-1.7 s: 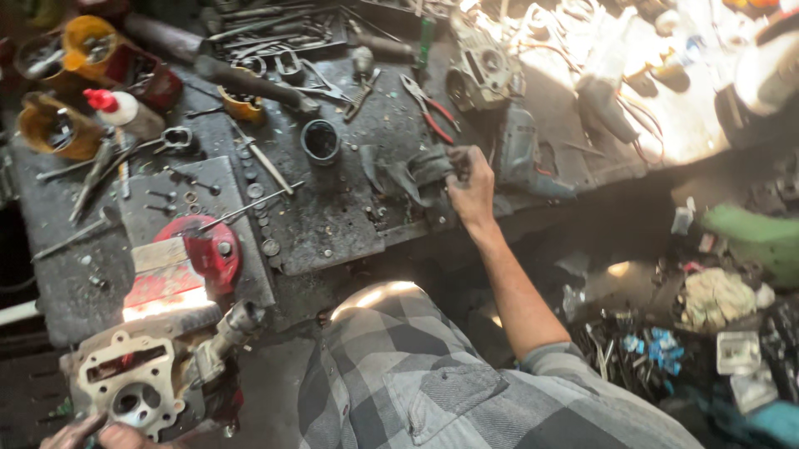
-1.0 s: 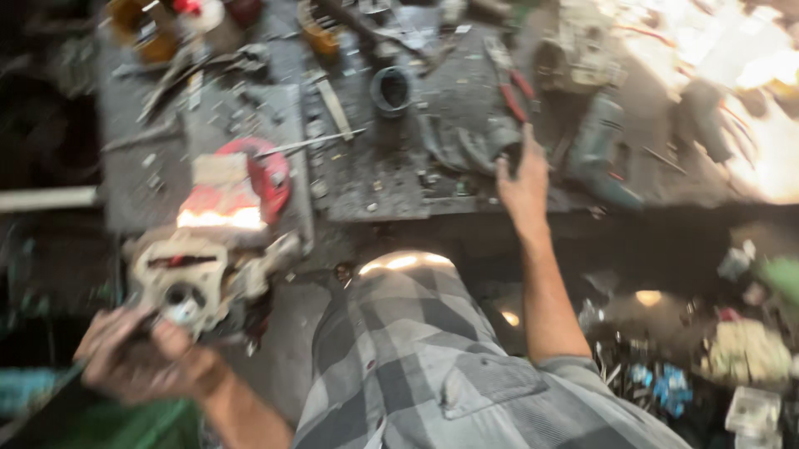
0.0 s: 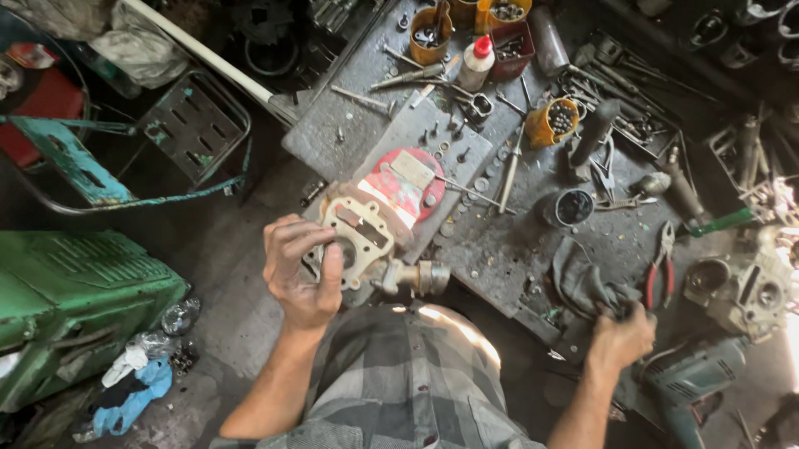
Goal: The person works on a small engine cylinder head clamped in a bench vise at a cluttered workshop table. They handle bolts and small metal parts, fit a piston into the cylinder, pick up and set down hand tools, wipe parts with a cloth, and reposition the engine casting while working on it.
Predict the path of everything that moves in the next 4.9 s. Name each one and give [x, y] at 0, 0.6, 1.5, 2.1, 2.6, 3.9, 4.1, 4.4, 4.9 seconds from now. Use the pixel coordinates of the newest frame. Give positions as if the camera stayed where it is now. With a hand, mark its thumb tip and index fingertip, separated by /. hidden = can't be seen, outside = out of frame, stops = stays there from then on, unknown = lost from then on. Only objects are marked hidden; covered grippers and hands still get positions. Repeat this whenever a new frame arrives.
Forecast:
left hand: [336, 243]/[329, 232] [332, 245]/[325, 240] [401, 262]/[386, 207] [403, 249]/[377, 186] [385, 227]/[343, 170] [369, 277]/[337, 241] [368, 312]/[351, 260] [359, 312]/[360, 261] [352, 314]/[358, 266]
right hand: [603, 305]/[625, 303] [611, 317]/[626, 308] [609, 305]/[629, 292] [605, 313]/[631, 290] [646, 198]/[664, 181] [503, 256]/[492, 240] [409, 257]/[409, 260] [398, 260]/[395, 245] [394, 269]/[388, 250]

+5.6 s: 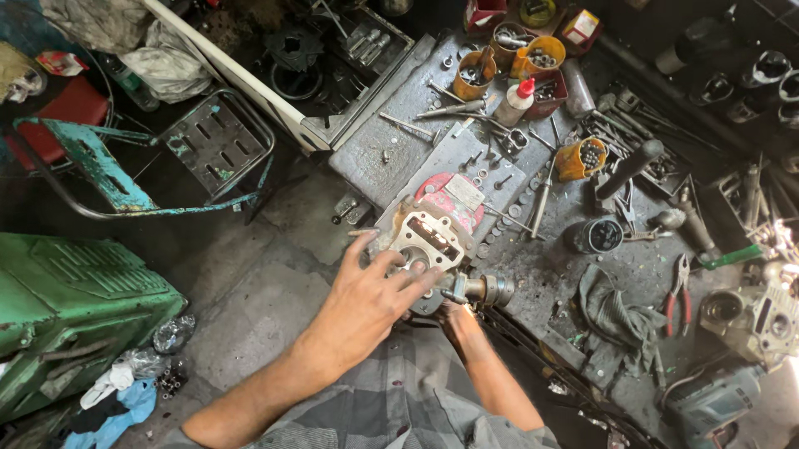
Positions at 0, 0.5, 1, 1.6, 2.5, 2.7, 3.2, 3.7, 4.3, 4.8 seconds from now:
left hand: [399, 300]/[437, 268] [408, 316]/[432, 267] [405, 311]/[421, 238] [394, 296]/[428, 230] [402, 322]/[397, 235] [403, 322]/[397, 237] [405, 320]/[391, 239] [316, 179]/[308, 159] [309, 143]/[330, 149] [312, 131]/[338, 148]
right hand: [421, 265]/[416, 251] [444, 286]/[438, 273] [422, 269]/[415, 255] [420, 273]/[411, 261] [454, 301]/[450, 288] [453, 310]/[447, 298] [459, 297]/[460, 291] [501, 261]/[517, 245] [567, 263]/[579, 262] unknown

